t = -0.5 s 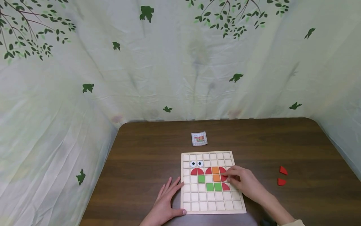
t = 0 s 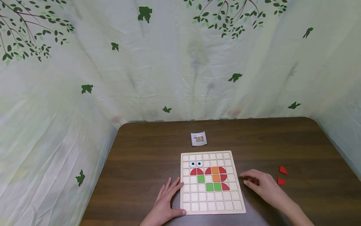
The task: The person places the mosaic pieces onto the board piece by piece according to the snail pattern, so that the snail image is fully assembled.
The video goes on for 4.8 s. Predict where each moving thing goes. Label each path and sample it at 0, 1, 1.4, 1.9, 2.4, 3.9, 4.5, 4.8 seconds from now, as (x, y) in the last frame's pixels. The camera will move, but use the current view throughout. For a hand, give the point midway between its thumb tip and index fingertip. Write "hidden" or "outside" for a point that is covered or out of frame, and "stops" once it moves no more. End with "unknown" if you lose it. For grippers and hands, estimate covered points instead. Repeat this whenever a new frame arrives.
red quarter-circle mosaic piece: (281, 181) (278, 183) (270, 182) (261, 180) (244, 174) (208, 178) stops
right hand: (237, 180) (268, 185) (261, 183) (252, 182) (237, 175) (202, 178) (207, 177) (218, 174)

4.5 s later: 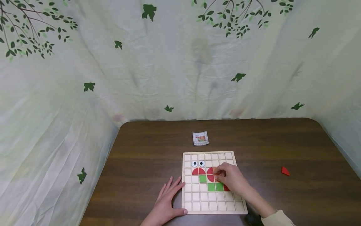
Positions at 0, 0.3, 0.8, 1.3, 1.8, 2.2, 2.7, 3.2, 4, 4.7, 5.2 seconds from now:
red quarter-circle mosaic piece: (285, 171) (285, 171) (285, 171) (285, 172) (286, 172) (284, 175) (277, 173) (274, 174) (255, 171) (225, 171) (211, 174)
right hand: (209, 177) (220, 174) (241, 172) (265, 173) (277, 172) (272, 175) (268, 175) (264, 176) (244, 172) (220, 172) (206, 175)

